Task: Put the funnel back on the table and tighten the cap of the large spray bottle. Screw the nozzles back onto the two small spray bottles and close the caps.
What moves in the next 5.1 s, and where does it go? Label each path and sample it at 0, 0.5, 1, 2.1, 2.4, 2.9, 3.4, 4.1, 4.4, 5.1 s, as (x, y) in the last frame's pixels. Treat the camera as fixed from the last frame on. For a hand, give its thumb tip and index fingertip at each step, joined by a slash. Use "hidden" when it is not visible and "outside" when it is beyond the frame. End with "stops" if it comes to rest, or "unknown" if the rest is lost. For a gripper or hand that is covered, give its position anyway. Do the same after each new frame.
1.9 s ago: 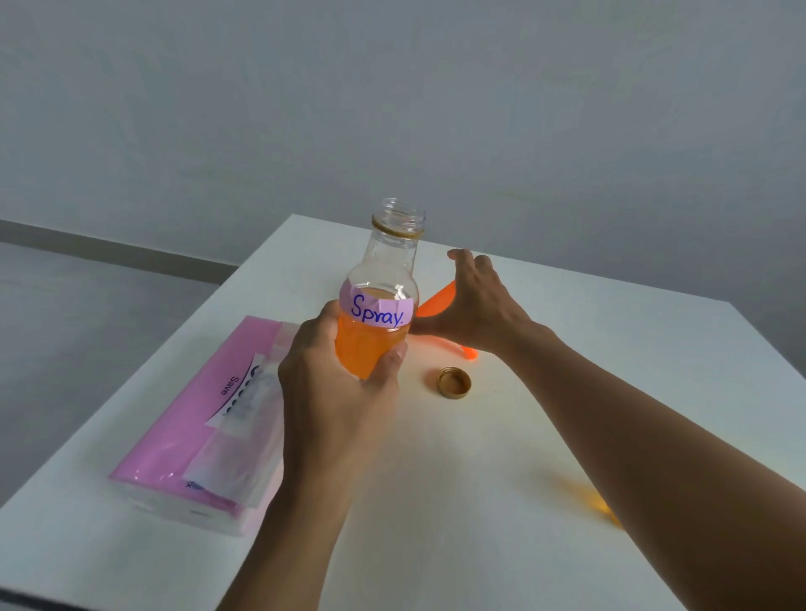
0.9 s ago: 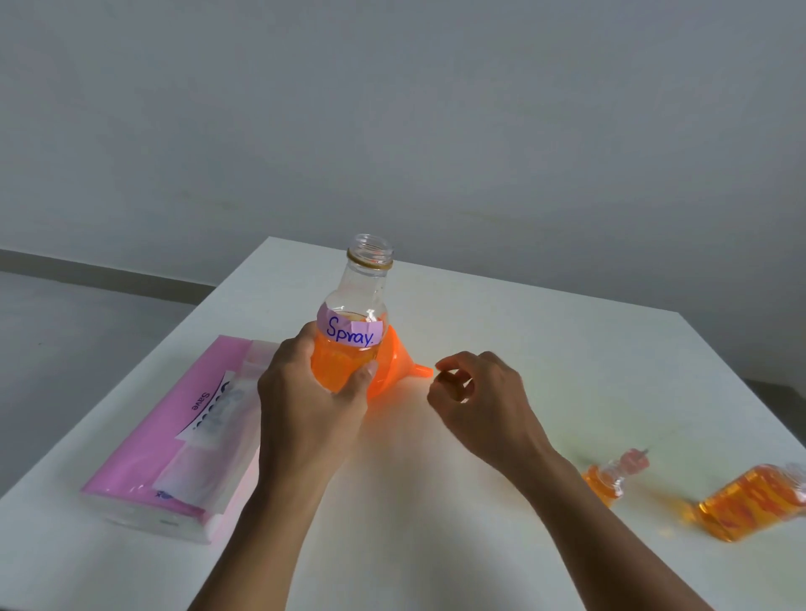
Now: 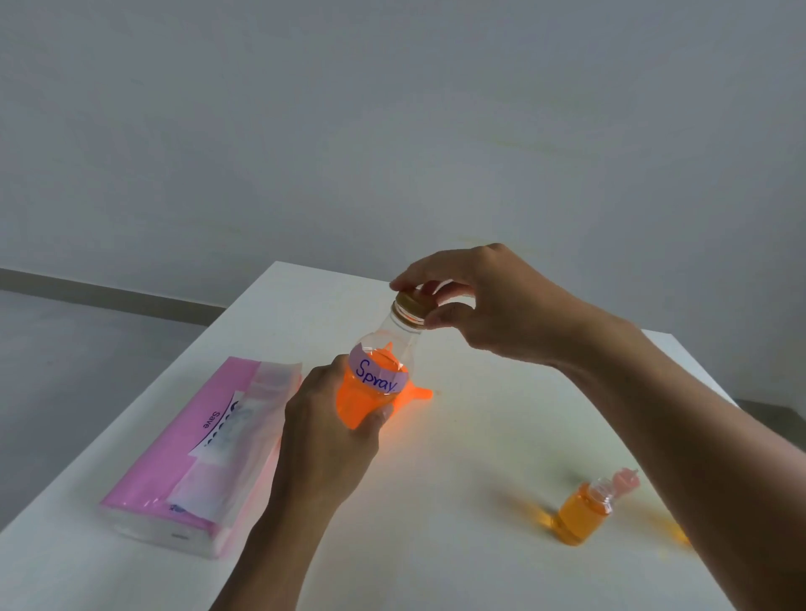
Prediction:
large clear bottle labeled Spray: (379, 367) (380, 367) (377, 356) (350, 341) stops
gold bottle cap: (416, 302) (423, 308) (425, 299) (367, 274) stops
orange funnel: (405, 394) (405, 394) (405, 394) (392, 381) (410, 360) stops
short small spray bottle: (583, 513) (583, 513) (583, 513) (583, 513) (583, 513) (583, 513) (583, 513) (604, 513) (567, 471) (539, 472)
pink spray nozzle with short tube: (625, 481) (625, 481) (625, 481) (625, 481) (625, 481) (625, 481) (629, 482) (634, 483) (635, 471) (660, 470)
left hand: (392, 403)/(363, 363) (392, 400)/(371, 356) (382, 386)/(351, 339) (374, 363)/(325, 330) (377, 361)/(327, 330) (387, 365)/(331, 326) (463, 440)/(469, 418) (609, 526)/(599, 491) (577, 495)/(553, 445) (552, 498)/(533, 454)
right hand: (435, 316)/(403, 289) (409, 300)/(428, 302) (407, 261)/(458, 303) (426, 399)/(425, 389) (438, 390)/(435, 401) (434, 393)/(441, 400) (562, 418)/(535, 414) (615, 479)/(628, 479) (627, 464)/(623, 471) (657, 484)/(648, 456)

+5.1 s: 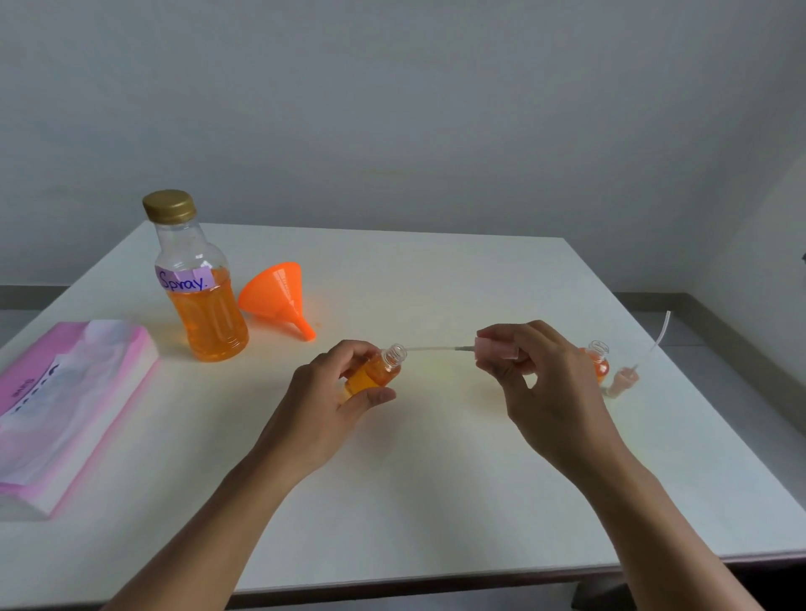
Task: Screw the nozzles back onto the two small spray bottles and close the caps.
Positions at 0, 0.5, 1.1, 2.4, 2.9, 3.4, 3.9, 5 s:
short small spray bottle: (374, 372) (399, 394) (400, 395) (411, 385) stops
taller patterned small spray bottle: (596, 364) (596, 364) (596, 364) (596, 364) (596, 364) (596, 364) (574, 384) (456, 410)
pink spray nozzle with short tube: (489, 349) (448, 380) (449, 376) (433, 354) (419, 354) stops
pale pink spray nozzle with long tube: (625, 378) (625, 378) (625, 378) (625, 378) (625, 378) (625, 378) (619, 364) (605, 355)
clear cap of taller spray bottle: (615, 389) (615, 389) (615, 389) (615, 389) (615, 389) (615, 389) hidden (632, 353)
clear cap of short spray bottle: (508, 349) (467, 376) (465, 370) (441, 342) (421, 341) stops
left hand: (396, 394)/(383, 359) (406, 412)/(425, 379) (412, 412)/(426, 377) (436, 399)/(416, 366) (427, 432)/(386, 379) (556, 435)/(541, 402) (591, 398)/(570, 366) (478, 440)/(462, 385)
right hand: (492, 363)/(481, 339) (431, 381)/(445, 394) (437, 389)/(449, 369) (511, 325)/(486, 398) (544, 433)/(544, 444) (630, 411)/(635, 408) (619, 360)/(619, 368) (608, 365)/(597, 347)

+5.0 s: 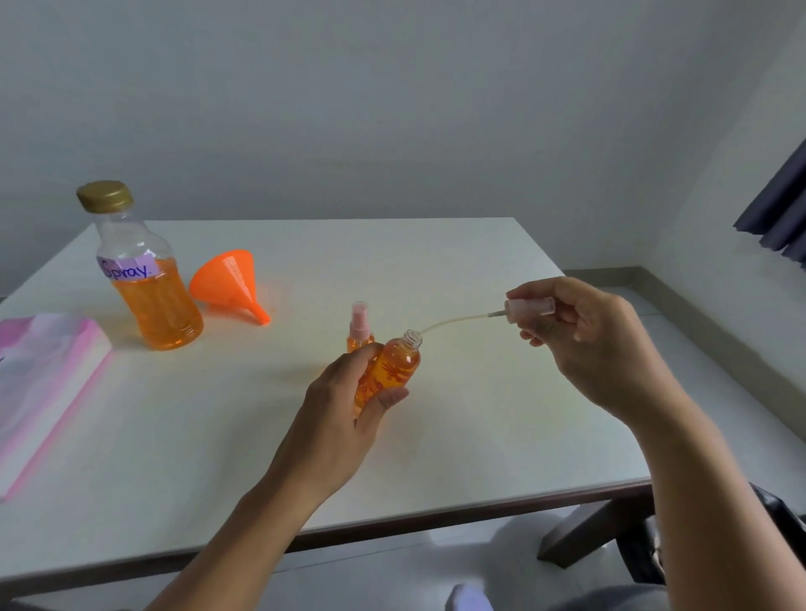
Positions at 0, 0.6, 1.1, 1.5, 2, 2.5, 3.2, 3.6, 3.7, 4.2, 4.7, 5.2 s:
taller patterned small spray bottle: (390, 369) (436, 382) (437, 381) (441, 384) (446, 395) (424, 381) (420, 386) (421, 390) (428, 391) (438, 402) (440, 392) (429, 372)
pale pink spray nozzle with long tube: (520, 310) (480, 353) (469, 359) (475, 365) (483, 363) (465, 353) (445, 363) (437, 349) (442, 349) (451, 354) (443, 350) (436, 332)
clear cap of taller spray bottle: (542, 306) (491, 349) (492, 351) (494, 353) (495, 356) (474, 347) (467, 344) (526, 336) (525, 356) stops
left hand: (409, 393)/(396, 347) (441, 412)/(435, 358) (443, 405)/(435, 356) (446, 408)/(441, 361) (450, 409)/(455, 377) (430, 402)/(432, 351) (440, 405)/(436, 344) (448, 394)/(436, 325) (452, 392)/(438, 320) (476, 400)/(450, 330) (462, 384)/(442, 332) (452, 361)/(437, 313)
right hand: (523, 319)/(511, 303) (452, 350)/(462, 370) (460, 348)/(491, 365) (461, 335)/(490, 369) (461, 364)/(477, 386) (435, 354)/(454, 383) (451, 343)/(451, 350) (509, 342)/(507, 334) (506, 360)/(508, 352) stops

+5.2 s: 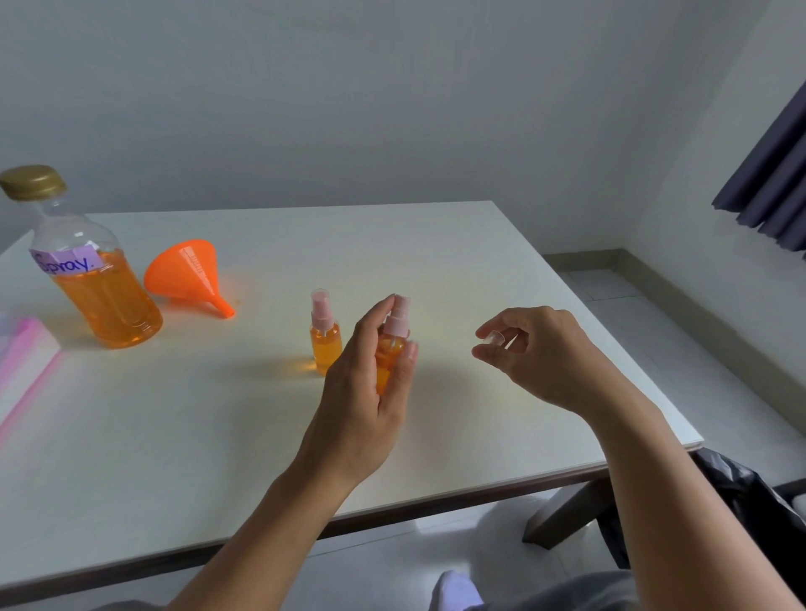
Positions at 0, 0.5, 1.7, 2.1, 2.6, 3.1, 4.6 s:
taller patterned small spray bottle: (389, 360) (393, 372) (408, 356) (384, 372) (380, 381) (194, 373) (93, 352)
pink spray nozzle with short tube: (321, 312) (321, 312) (321, 312) (321, 312) (321, 312) (321, 312) (349, 312)
pale pink spray nozzle with long tube: (398, 317) (401, 328) (427, 322) (412, 348) (397, 365) (180, 326) (58, 304)
clear cap of taller spray bottle: (495, 339) (502, 336) (502, 291) (440, 322) (408, 357) (173, 312) (46, 290)
clear cap of short spray bottle: (320, 299) (320, 299) (320, 299) (320, 299) (320, 299) (320, 299) (358, 297)
left hand: (414, 347)/(399, 298) (428, 357)/(415, 300) (449, 350)/(421, 320) (433, 363)/(415, 358) (410, 386)/(389, 386) (220, 354)/(208, 331) (341, 362)/(317, 294)
right hand: (478, 345)/(480, 335) (484, 343)/(486, 332) (492, 305)/(493, 279) (435, 338)/(424, 313) (393, 364)/(387, 348) (354, 337)/(360, 304) (315, 327)/(340, 318)

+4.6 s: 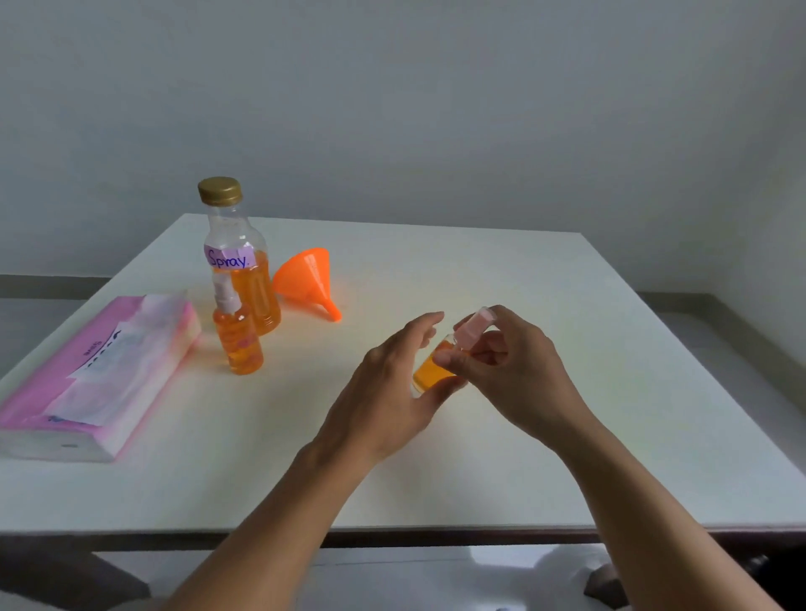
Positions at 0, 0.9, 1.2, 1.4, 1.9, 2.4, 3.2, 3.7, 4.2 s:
short small spray bottle: (437, 364) (477, 370) (475, 367) (483, 367) (485, 372) (483, 364) (480, 353) (474, 369) (447, 389)
pink spray nozzle with short tube: (470, 331) (506, 349) (491, 330) (492, 329) (490, 340) (490, 337) (490, 333) (497, 349) (468, 369)
clear cap of short spray bottle: (482, 319) (536, 331) (586, 323) (567, 341) (570, 342) (583, 336) (564, 329) (514, 341) (484, 362)
left hand: (463, 379)/(445, 312) (488, 383)/(495, 340) (495, 371)/(489, 311) (504, 374)/(491, 299) (504, 364)/(505, 321) (505, 338)/(513, 322) (498, 352)/(486, 338) (501, 368)/(490, 336) (473, 391)/(461, 351)
right hand: (443, 343)/(463, 337) (532, 323)/(522, 330) (569, 327)/(567, 331) (552, 344)/(557, 348) (554, 347)/(558, 347) (568, 339)/(571, 340) (553, 333)/(553, 318) (519, 352)/(507, 335) (489, 361)/(467, 351)

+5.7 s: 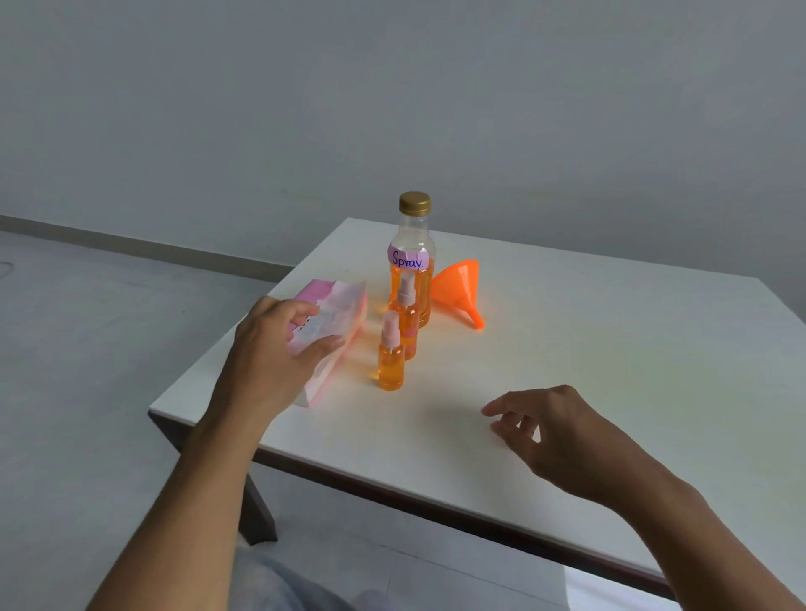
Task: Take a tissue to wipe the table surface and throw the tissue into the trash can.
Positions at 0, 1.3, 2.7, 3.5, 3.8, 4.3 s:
white tissue: (325, 322) (518, 436) (628, 441) (618, 469) (633, 456) (573, 418)
left hand: (344, 339)/(316, 309) (499, 327)/(520, 338) (573, 402)/(618, 392) (532, 401)/(524, 367) (523, 397)/(515, 361) (521, 400)/(515, 368)
right hand: (494, 421)/(477, 409) (594, 382)/(581, 394) (738, 431)/(709, 421) (604, 466)/(570, 419) (585, 405)/(572, 365) (574, 388)/(568, 353)

